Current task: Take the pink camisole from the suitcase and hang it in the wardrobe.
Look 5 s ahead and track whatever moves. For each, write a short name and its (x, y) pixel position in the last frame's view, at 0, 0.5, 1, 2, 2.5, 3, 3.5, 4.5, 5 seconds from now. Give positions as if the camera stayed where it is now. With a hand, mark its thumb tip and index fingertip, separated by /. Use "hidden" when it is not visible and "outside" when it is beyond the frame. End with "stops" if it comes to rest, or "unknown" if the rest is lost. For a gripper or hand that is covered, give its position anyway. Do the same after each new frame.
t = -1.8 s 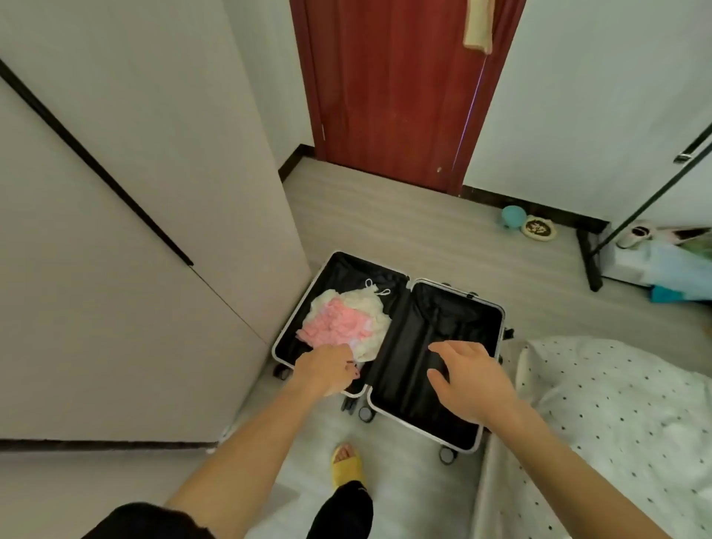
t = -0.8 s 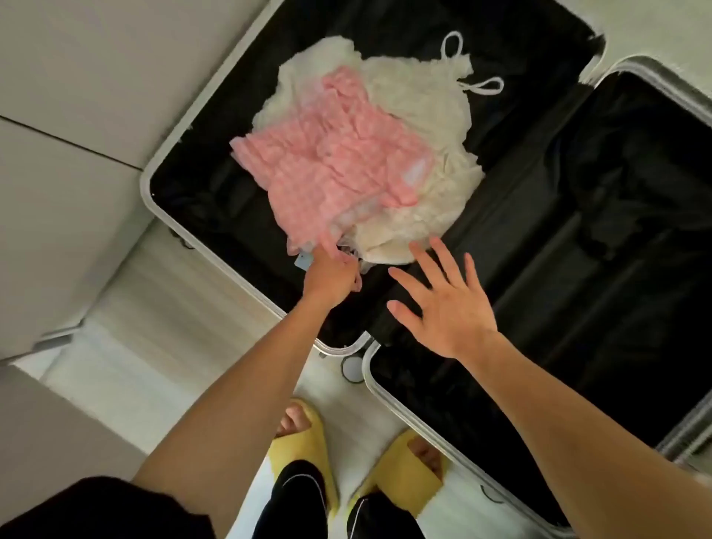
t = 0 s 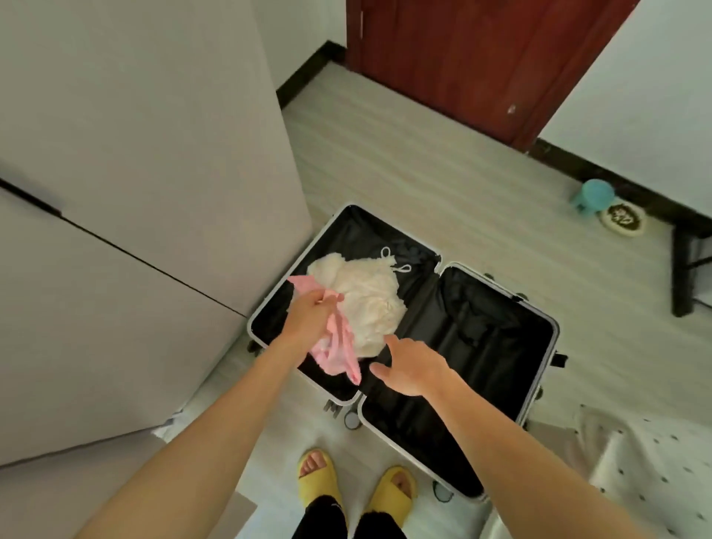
pink camisole: (333, 338) (427, 483) outside hidden hidden hidden hidden hidden hidden
right hand: (371, 361)/(387, 335) outside/(457, 470) outside unknown

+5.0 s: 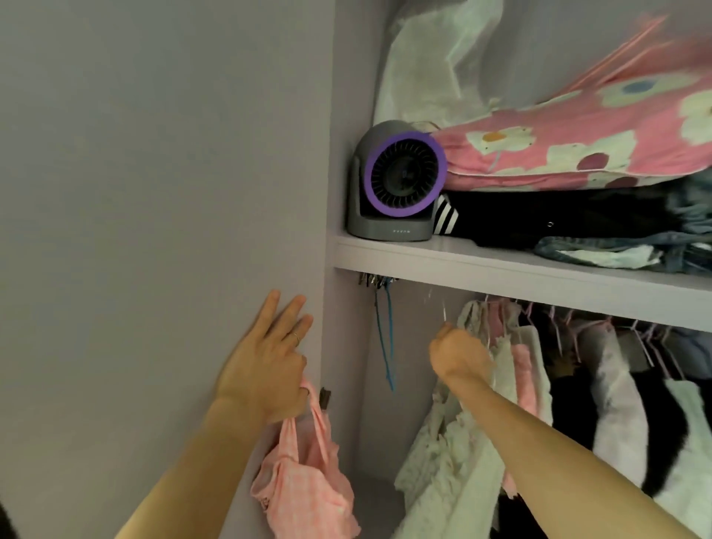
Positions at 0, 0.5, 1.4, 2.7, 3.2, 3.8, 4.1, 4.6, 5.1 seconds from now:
pink camisole: (305, 489) outside outside outside outside outside outside outside outside
white wire hanger: (445, 319) (522, 424) outside outside outside outside outside outside outside
left hand: (313, 380)/(296, 355) (430, 459)/(450, 486) outside outside outside outside outside outside outside
right hand: (454, 335)/(446, 339) (630, 480)/outside outside outside outside outside outside outside outside

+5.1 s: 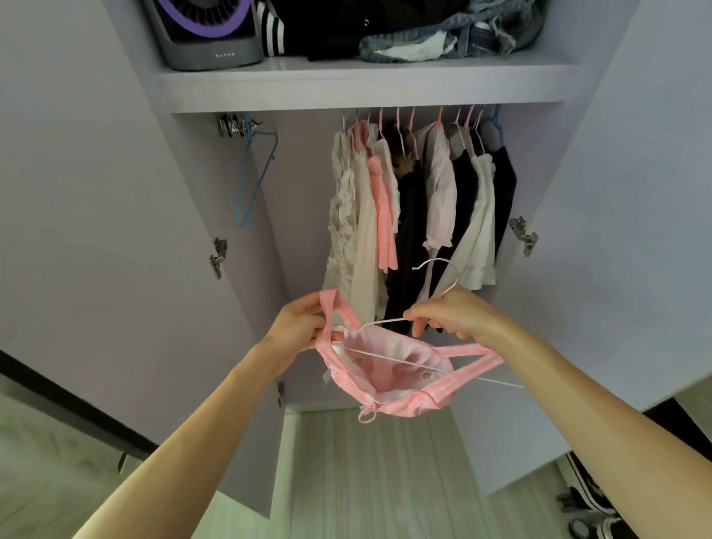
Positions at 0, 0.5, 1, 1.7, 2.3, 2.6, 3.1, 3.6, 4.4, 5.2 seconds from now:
pink camisole: (389, 376) (411, 401) (402, 386) (380, 371) (369, 359) (356, 357) (355, 325) (334, 280) (328, 225) (324, 221)
white wire hanger: (417, 339) (411, 335) (407, 331) (383, 296) (364, 284) (354, 275) (340, 234) (314, 205) (314, 160) (320, 136)
left hand: (317, 332)/(342, 303) (330, 340)/(357, 339) (327, 331)/(348, 320) (363, 270)/(329, 296) (346, 257)/(311, 282) (338, 246)/(304, 271) (269, 244)/(263, 202) (193, 232)/(191, 196) (190, 231)/(190, 196) (280, 227)/(280, 198)
right hand: (405, 312)/(414, 331) (394, 308)/(399, 325) (395, 308)/(399, 327) (447, 307)/(446, 311) (442, 310)/(434, 289) (431, 291)/(423, 292) (390, 257)/(380, 253) (329, 223)/(326, 225) (314, 168)/(315, 168) (362, 219)/(366, 202)

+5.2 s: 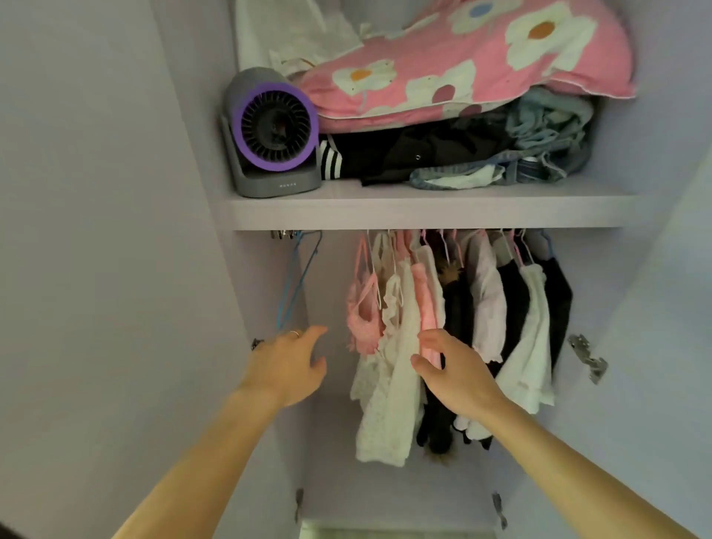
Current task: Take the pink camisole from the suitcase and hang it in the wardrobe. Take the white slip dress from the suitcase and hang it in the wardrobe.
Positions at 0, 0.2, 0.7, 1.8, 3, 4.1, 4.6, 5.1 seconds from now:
left hand: (325, 356)/(328, 322) (402, 382)/(408, 363) outside outside outside outside (577, 513)/(545, 489) (579, 482)/(555, 451)
right hand: (414, 354)/(417, 331) (495, 429)/(487, 397) outside outside outside outside (676, 520)/(662, 523) (564, 436)/(544, 429)

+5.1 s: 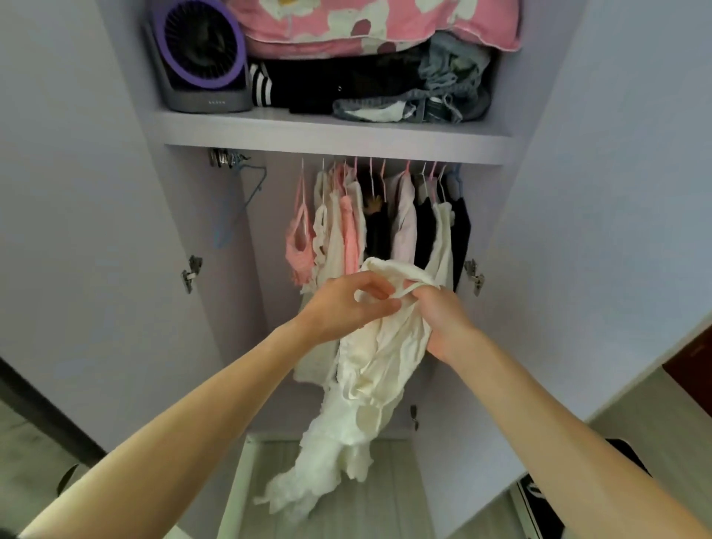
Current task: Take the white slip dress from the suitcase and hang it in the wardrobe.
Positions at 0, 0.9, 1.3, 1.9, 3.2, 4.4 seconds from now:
white slip dress: (362, 389) (377, 409) (358, 419) (384, 418) (332, 378) (297, 347)
left hand: (400, 303)/(395, 293) (304, 219)/(328, 266) (325, 285)/(355, 295) (367, 358)/(400, 367) (404, 199)/(404, 208) (277, 184)/(269, 176)
right hand: (406, 288)/(395, 285) (402, 336)/(399, 319) (426, 316)/(412, 310) (432, 306)/(431, 297) (360, 261)/(369, 272) (335, 209)/(339, 234)

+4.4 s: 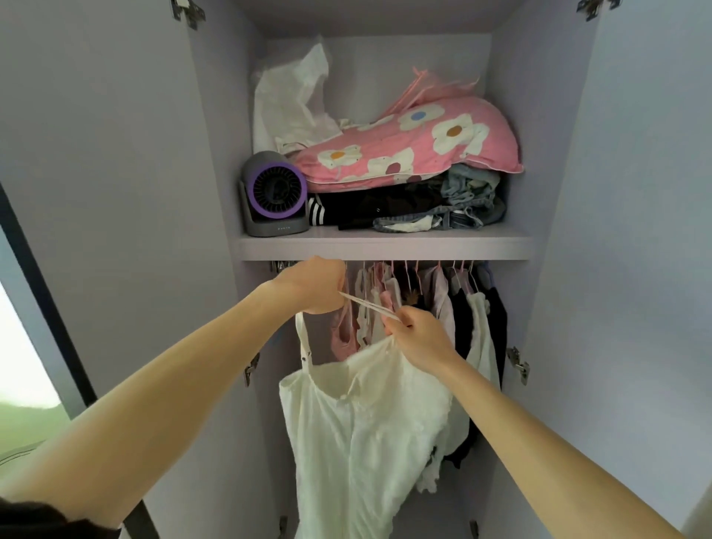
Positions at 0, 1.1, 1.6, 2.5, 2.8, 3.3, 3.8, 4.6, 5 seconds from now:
white slip dress: (356, 439) (243, 389) (241, 386) (238, 422) (262, 435) (304, 442) (293, 437) (391, 434) (449, 433)
blue hanger: (292, 298) (292, 298) (285, 299) (329, 314) (370, 322) (353, 314) (335, 292) (414, 242) (436, 265)
left hand: (338, 296)/(332, 291) (209, 278)/(209, 242) (212, 290)/(209, 251) (210, 312)/(213, 313) (242, 343)/(261, 348) (258, 334)/(281, 336) (280, 331)/(286, 322) (386, 325)/(376, 316) (414, 300)/(411, 296)
right hand: (383, 313)/(387, 333) (290, 314)/(296, 313) (271, 324)/(284, 317) (330, 311)/(329, 324) (387, 320)/(391, 339) (381, 332)/(386, 349) (378, 313)/(386, 338) (449, 285)/(460, 322) (464, 294)/(462, 315)

